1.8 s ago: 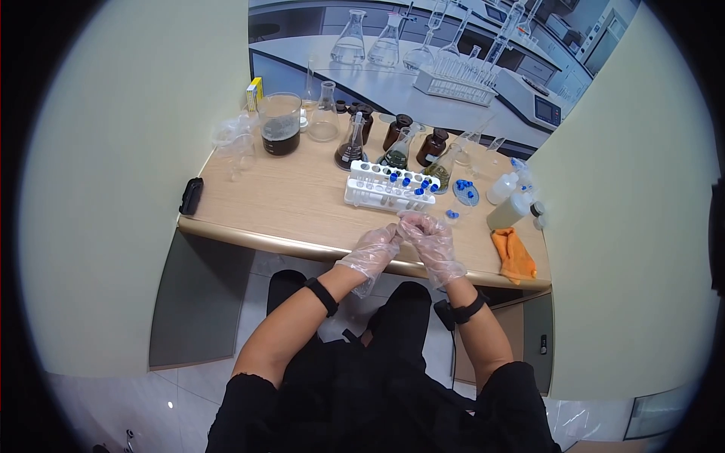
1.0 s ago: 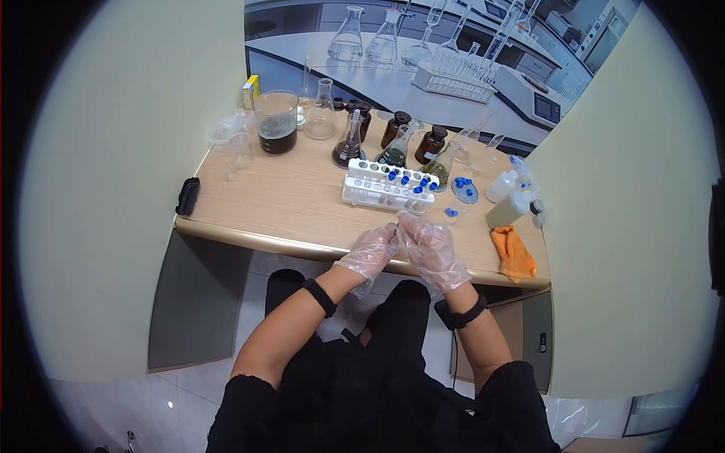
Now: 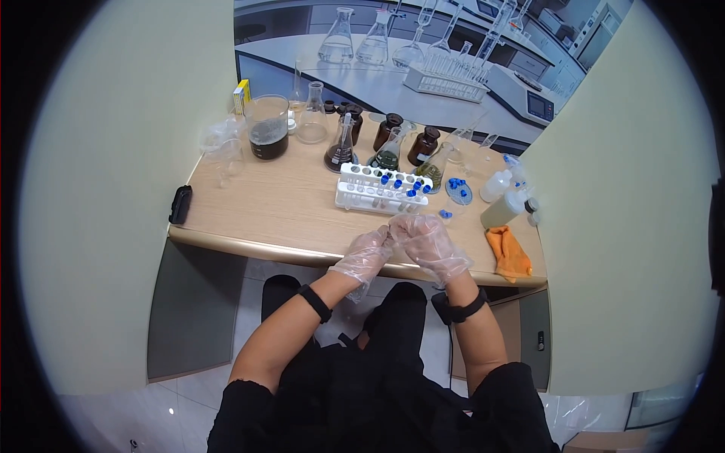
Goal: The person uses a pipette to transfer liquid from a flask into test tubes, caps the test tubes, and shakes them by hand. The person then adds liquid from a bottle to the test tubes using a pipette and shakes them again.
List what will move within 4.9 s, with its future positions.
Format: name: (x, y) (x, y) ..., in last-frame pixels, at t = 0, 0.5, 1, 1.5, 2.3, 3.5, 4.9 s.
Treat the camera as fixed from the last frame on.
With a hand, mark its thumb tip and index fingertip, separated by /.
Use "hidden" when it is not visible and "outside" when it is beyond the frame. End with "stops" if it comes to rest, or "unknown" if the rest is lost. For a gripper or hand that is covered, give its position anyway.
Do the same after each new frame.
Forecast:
test tube with blue cap: (389, 233) (390, 233) (393, 222) (381, 206) (364, 182) (372, 190) (372, 190)
uncapped clear test tube: hidden hidden hidden hidden hidden (364, 241) (379, 231)
left hand: (393, 240)/(390, 238) (392, 240)/(391, 239) (382, 237)/(380, 232) (359, 247)/(356, 252) (353, 246)/(349, 257) (375, 241)/(373, 243) (386, 237)/(385, 238)
right hand: (396, 230)/(399, 234) (397, 233)/(398, 235) (397, 223)/(398, 220) (375, 174)/(379, 172) (359, 186)/(367, 176) (417, 299)/(417, 297) (469, 171)/(469, 170)

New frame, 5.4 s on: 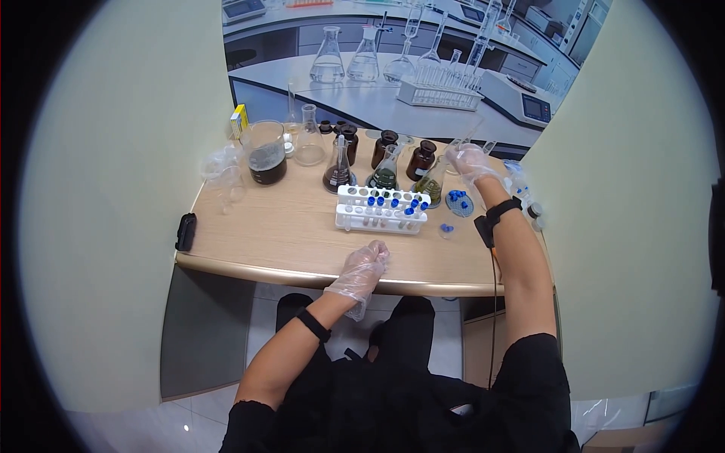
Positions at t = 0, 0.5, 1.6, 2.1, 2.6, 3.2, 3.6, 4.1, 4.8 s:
clear plastic pipette: hidden (442, 164) (463, 155) (463, 155) (464, 155) (472, 165) (439, 217) (423, 233) (419, 237)
right hand: (446, 151)/(457, 156) (443, 155)/(454, 161) (474, 138)/(487, 149) (471, 140)/(486, 150) (473, 139)/(486, 150) (494, 155)/(498, 159) (458, 215)/(462, 214) (445, 227)/(448, 227) (442, 229)/(452, 238)

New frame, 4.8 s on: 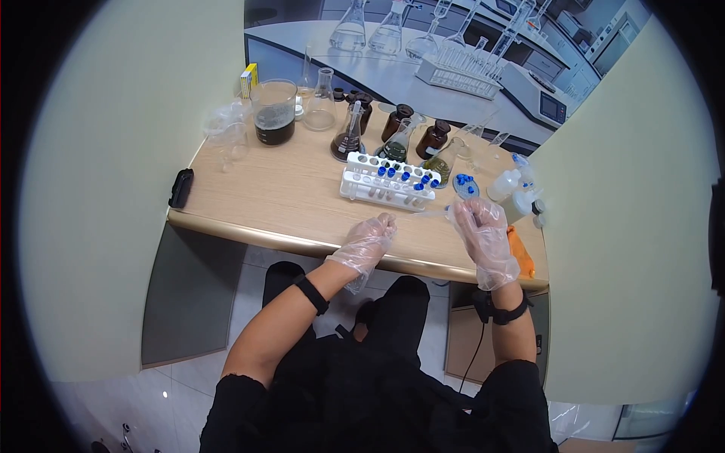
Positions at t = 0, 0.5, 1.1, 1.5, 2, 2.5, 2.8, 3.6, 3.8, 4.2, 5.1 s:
clear plastic pipette: (432, 213) (469, 166) (448, 125) (443, 127) (442, 125) (447, 124) (477, 120) (451, 208) (444, 210) (438, 216) (440, 220)
right hand: (456, 207)/(464, 218) (492, 161)/(492, 170) (455, 108)/(467, 116) (450, 120)/(457, 125) (452, 124)/(455, 125) (457, 111)/(466, 120) (493, 107)/(502, 124) (481, 189)/(479, 210) (473, 193)/(476, 218) (464, 209)/(469, 226) (464, 211)/(475, 227)

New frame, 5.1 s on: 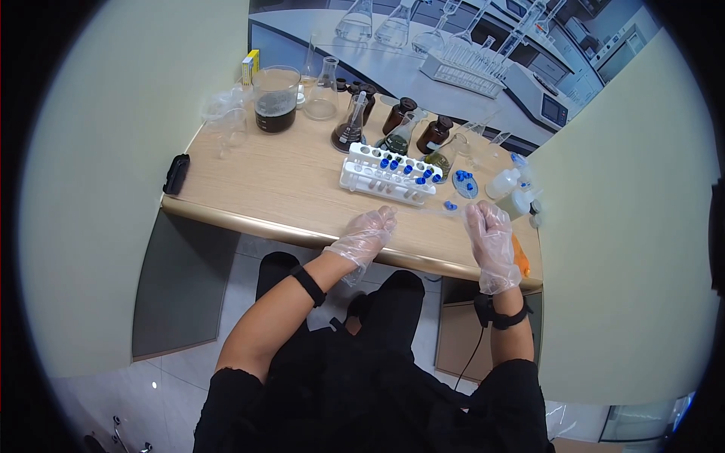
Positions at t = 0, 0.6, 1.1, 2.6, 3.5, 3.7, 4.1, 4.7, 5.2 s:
clear plastic pipette: (444, 215) (441, 215) (463, 199) (414, 113) (413, 115) (417, 108) (437, 96) stops
right hand: (469, 207)/(478, 224) (466, 214)/(472, 219) (485, 196)/(485, 203) (417, 99)/(424, 106) (413, 96)/(425, 106) (420, 91)/(430, 104) (451, 81)/(459, 100) stops

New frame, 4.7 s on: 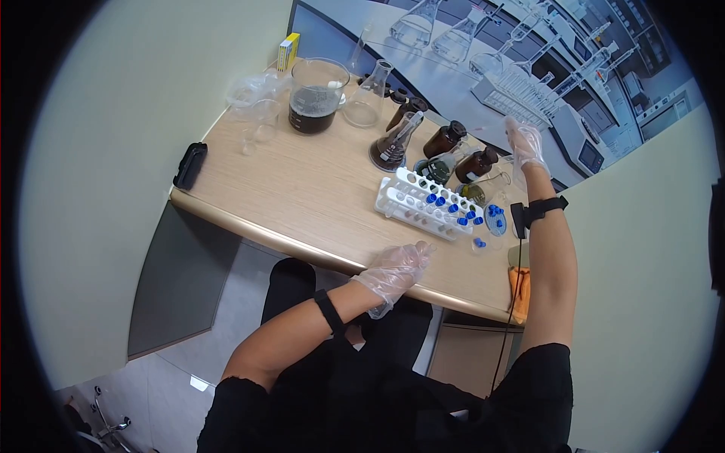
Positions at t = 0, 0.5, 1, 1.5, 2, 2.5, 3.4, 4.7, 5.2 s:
clear plastic pipette: (489, 128) (490, 130) (492, 130) (532, 157) (511, 260) (488, 265) (484, 271) (481, 263) (513, 173)
right hand: (508, 120)/(509, 133) (504, 118)/(510, 131) (508, 122)/(511, 134) (553, 158)/(549, 164) (537, 263)/(536, 263) (511, 270)/(512, 270) (511, 273)/(513, 279) (507, 257)/(515, 285) (534, 185)/(545, 190)

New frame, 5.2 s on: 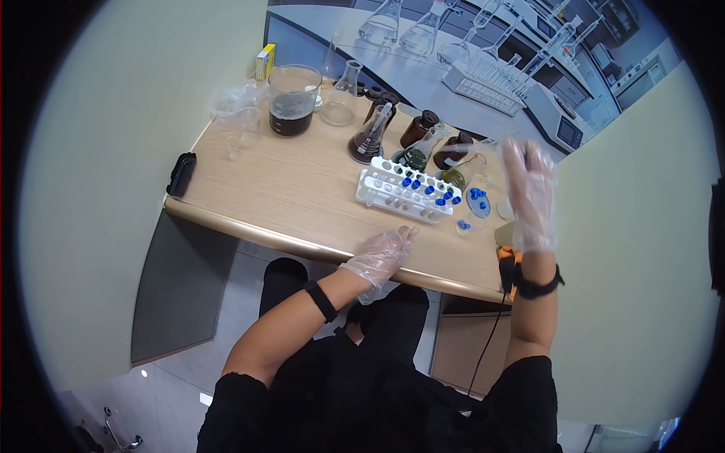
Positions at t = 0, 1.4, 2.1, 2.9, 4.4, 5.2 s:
clear plastic pipette: (477, 146) (386, 115) (417, 87) (484, 233) (468, 248) (465, 247)
right hand: (498, 154)/(512, 158) (390, 92)/(398, 94) (436, 67)/(446, 81) (512, 221)/(507, 247) (492, 244)/(499, 272) (490, 241)/(497, 267)

